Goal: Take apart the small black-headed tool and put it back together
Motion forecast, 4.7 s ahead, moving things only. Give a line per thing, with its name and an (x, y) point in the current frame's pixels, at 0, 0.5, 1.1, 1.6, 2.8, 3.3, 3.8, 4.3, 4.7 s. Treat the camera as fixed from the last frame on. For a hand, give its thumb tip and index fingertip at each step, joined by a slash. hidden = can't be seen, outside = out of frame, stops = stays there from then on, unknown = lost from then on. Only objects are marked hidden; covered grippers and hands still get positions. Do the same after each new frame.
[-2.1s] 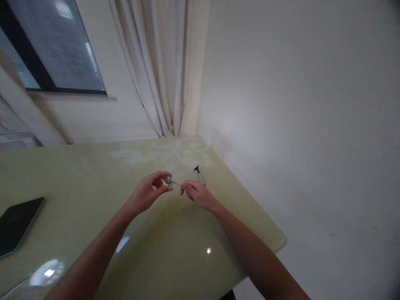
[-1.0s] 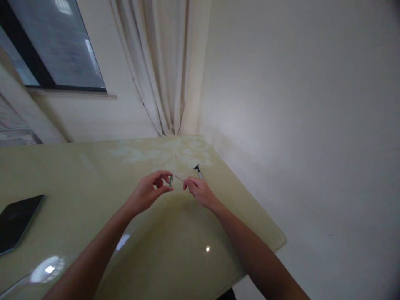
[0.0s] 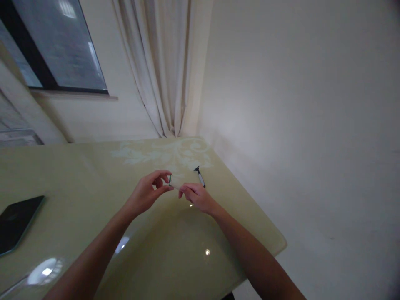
pink toothbrush with dark bristles: (184, 191) (186, 187) (187, 185) (189, 182) (187, 184) (187, 184) (187, 188) (190, 183) (189, 184)
right hand: (182, 185)/(180, 197) (183, 184)/(182, 195) (184, 182)/(182, 194) (186, 179)/(184, 191) (183, 182)/(178, 190) (184, 182)/(178, 190) (184, 183)/(178, 191) (188, 179)/(182, 188) (185, 182)/(181, 189)

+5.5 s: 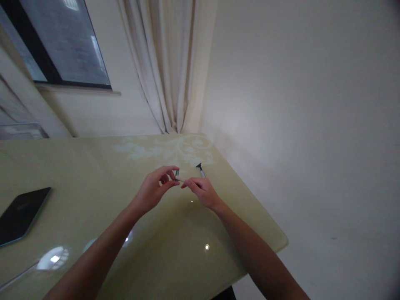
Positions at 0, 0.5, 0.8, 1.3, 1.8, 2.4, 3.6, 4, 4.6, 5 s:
pink toothbrush with dark bristles: (190, 184) (194, 179) (194, 178) (192, 180) (194, 177) (194, 178) stops

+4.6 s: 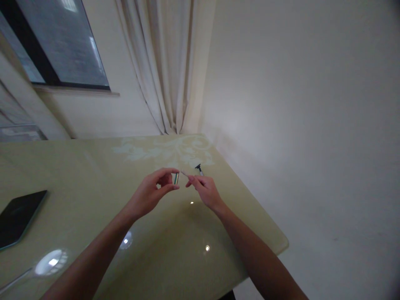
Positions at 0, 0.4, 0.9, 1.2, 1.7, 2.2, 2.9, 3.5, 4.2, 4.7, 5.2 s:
pink toothbrush with dark bristles: (193, 179) (191, 182) (190, 182) (189, 187) (190, 185) (190, 184) (192, 182) (190, 188) (191, 184) (191, 184) (212, 166)
right hand: (189, 178)/(185, 189) (187, 181)/(183, 192) (186, 179)/(183, 193) (183, 183)/(182, 196) (185, 182)/(183, 195) (187, 182)/(185, 195) (188, 180)/(185, 195) (184, 186)/(182, 201) (187, 182)/(185, 197) (186, 181)/(183, 195) (210, 164)/(204, 168)

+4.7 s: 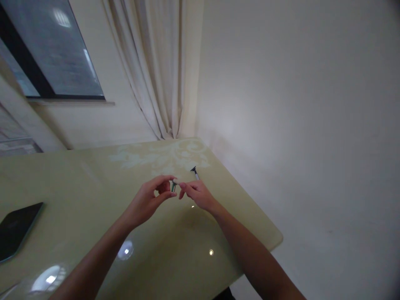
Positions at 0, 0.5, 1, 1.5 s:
green-striped razor cartridge: (173, 187) (177, 183) (185, 178) (187, 179)
pink toothbrush with dark bristles: (186, 187) (208, 168) (209, 175) (209, 175)
left hand: (175, 190)/(176, 180) (180, 186)/(178, 180) (187, 179)/(183, 175) (188, 180)/(185, 176)
right hand: (180, 184)/(179, 198) (205, 165)/(199, 170) (208, 175)/(204, 179) (207, 175)/(206, 175)

